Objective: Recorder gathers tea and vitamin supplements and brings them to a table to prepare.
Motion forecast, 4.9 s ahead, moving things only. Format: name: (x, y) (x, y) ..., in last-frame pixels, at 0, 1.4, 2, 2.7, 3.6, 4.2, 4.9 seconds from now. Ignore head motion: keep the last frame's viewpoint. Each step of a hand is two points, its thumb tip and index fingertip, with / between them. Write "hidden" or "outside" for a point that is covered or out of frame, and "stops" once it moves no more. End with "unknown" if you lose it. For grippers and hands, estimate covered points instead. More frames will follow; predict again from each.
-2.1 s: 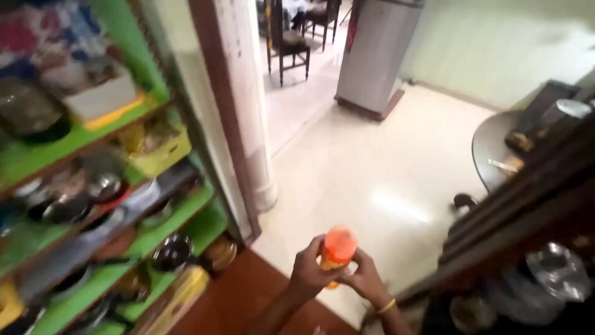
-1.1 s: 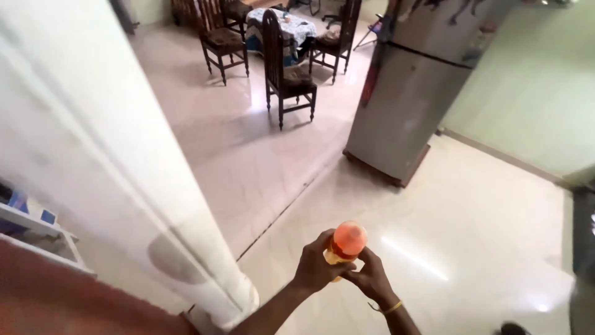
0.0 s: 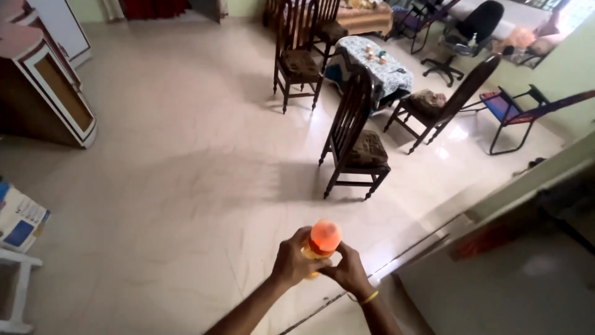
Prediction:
orange bottle with orange cap: (320, 245) (315, 39) (336, 18) (354, 11) (369, 10) (363, 21) (362, 26)
left hand: (329, 263)/(316, 232) (317, 44)/(315, 35) (339, 23)/(336, 19) (355, 14)/(354, 13) (369, 19)/(367, 15) (361, 32)/(360, 29) (359, 36)/(359, 33)
right hand: (316, 270)/(321, 241) (312, 52)/(316, 45) (333, 28)/(337, 23) (350, 21)/(354, 18) (368, 12)/(372, 10) (362, 22)/(366, 19) (361, 27)/(363, 27)

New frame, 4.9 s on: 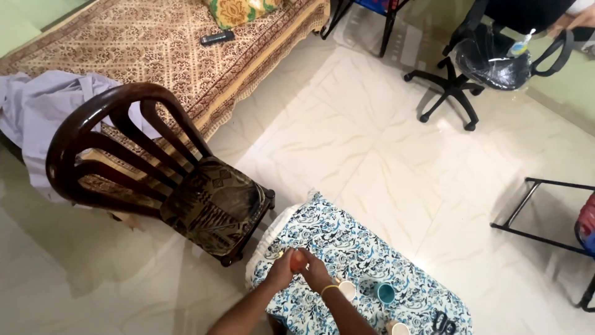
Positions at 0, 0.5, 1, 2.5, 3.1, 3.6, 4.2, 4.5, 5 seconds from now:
orange bottle with orange cap: (297, 262) (294, 263) (305, 274) hidden hidden hidden hidden hidden hidden
left hand: (296, 268)/(292, 247) (295, 267)/(286, 246) (317, 323)/(320, 306) unknown
right hand: (298, 267)/(300, 247) (307, 269)/(315, 251) (385, 323)/(389, 311) unknown

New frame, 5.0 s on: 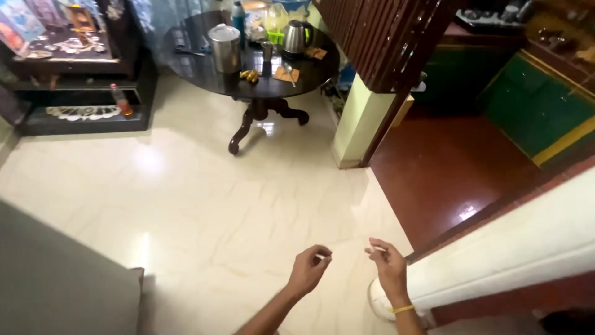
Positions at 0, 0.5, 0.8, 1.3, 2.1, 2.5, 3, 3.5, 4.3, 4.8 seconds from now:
left hand: (329, 258)/(328, 253) (342, 173)/(341, 171) (345, 143)/(343, 142) (367, 108)/(366, 107) (453, 99)/(454, 98) (480, 90)/(480, 90) (511, 70)/(510, 70) (515, 60)/(514, 60) (534, 39)/(532, 39) (541, 46)/(539, 44)
right hand: (373, 251)/(372, 241) (379, 170)/(377, 168) (377, 136)/(375, 134) (386, 109)/(384, 108) (477, 105)/(478, 104) (510, 92)/(512, 91) (529, 72)/(530, 72) (538, 57)/(540, 56) (549, 42)/(552, 41) (553, 51)/(561, 51)

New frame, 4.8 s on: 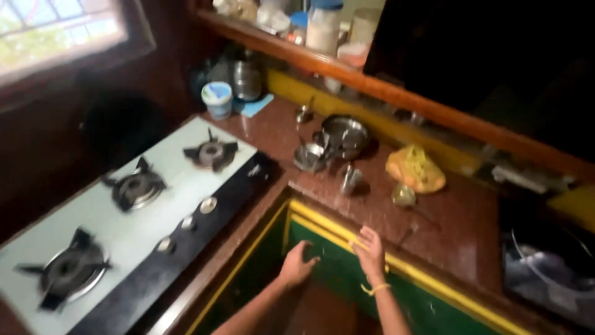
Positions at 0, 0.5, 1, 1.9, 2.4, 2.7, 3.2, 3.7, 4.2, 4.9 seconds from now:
steel tumbler: (351, 180) (351, 180) (351, 184) (437, 240) outside outside hidden hidden hidden hidden
left hand: (318, 259)/(311, 245) (336, 208)/(331, 193) (346, 203)/(347, 184) (422, 263)/(434, 242) outside outside unknown
right hand: (350, 242)/(364, 226) (341, 203)/(364, 188) (341, 198)/(362, 192) (416, 252)/(448, 256) outside outside unknown

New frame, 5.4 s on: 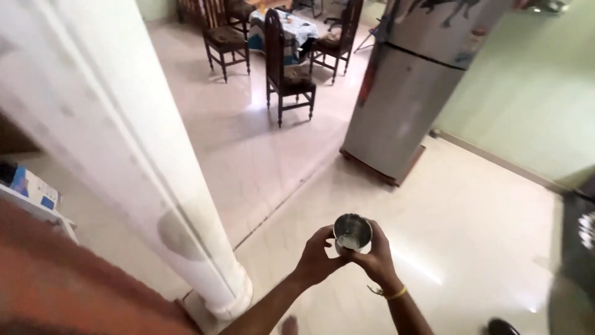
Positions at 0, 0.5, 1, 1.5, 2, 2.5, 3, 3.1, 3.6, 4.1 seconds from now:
steel tumbler: (351, 234) (330, 131) (305, 77) (265, 44) (247, 17) outside outside outside outside outside
left hand: (352, 258)/(343, 230) (330, 147)/(323, 133) (306, 90)/(298, 80) (268, 54)/(261, 49) (249, 25)/(244, 21) (243, 6)/(238, 1) outside outside outside outside
right hand: (343, 250)/(353, 221) (325, 139)/(330, 124) (301, 81)/(302, 70) (263, 46)/(264, 39) (244, 19)/(246, 11) outside outside outside outside outside

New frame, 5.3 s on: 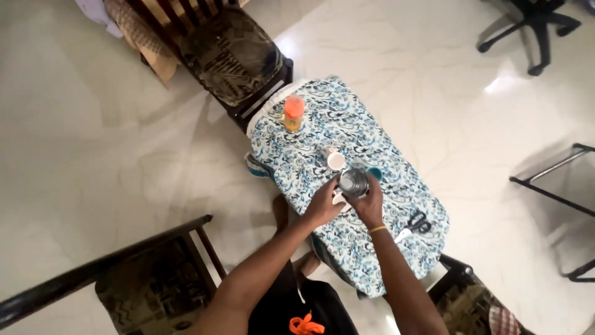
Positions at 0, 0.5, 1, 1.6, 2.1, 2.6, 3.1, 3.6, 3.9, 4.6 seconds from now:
steel tumbler: (353, 183) (339, 121) (332, 115) (329, 113) (330, 108) (330, 108) (330, 108) (330, 108) hidden hidden
left hand: (344, 203)/(339, 173) (334, 141)/(328, 115) (327, 141)/(318, 118) (301, 168)/(288, 155) (295, 124)/(285, 104) (292, 132)/(279, 113) (279, 184)/(278, 171) (372, 298)/(384, 282) outside outside
right hand: (343, 194)/(360, 172) (331, 133)/(347, 118) (323, 122)/(339, 110) (317, 125)/(341, 109) (284, 123)/(292, 93) (282, 126)/(294, 99) (333, 184)/(346, 172) (396, 329)/(399, 324) outside outside

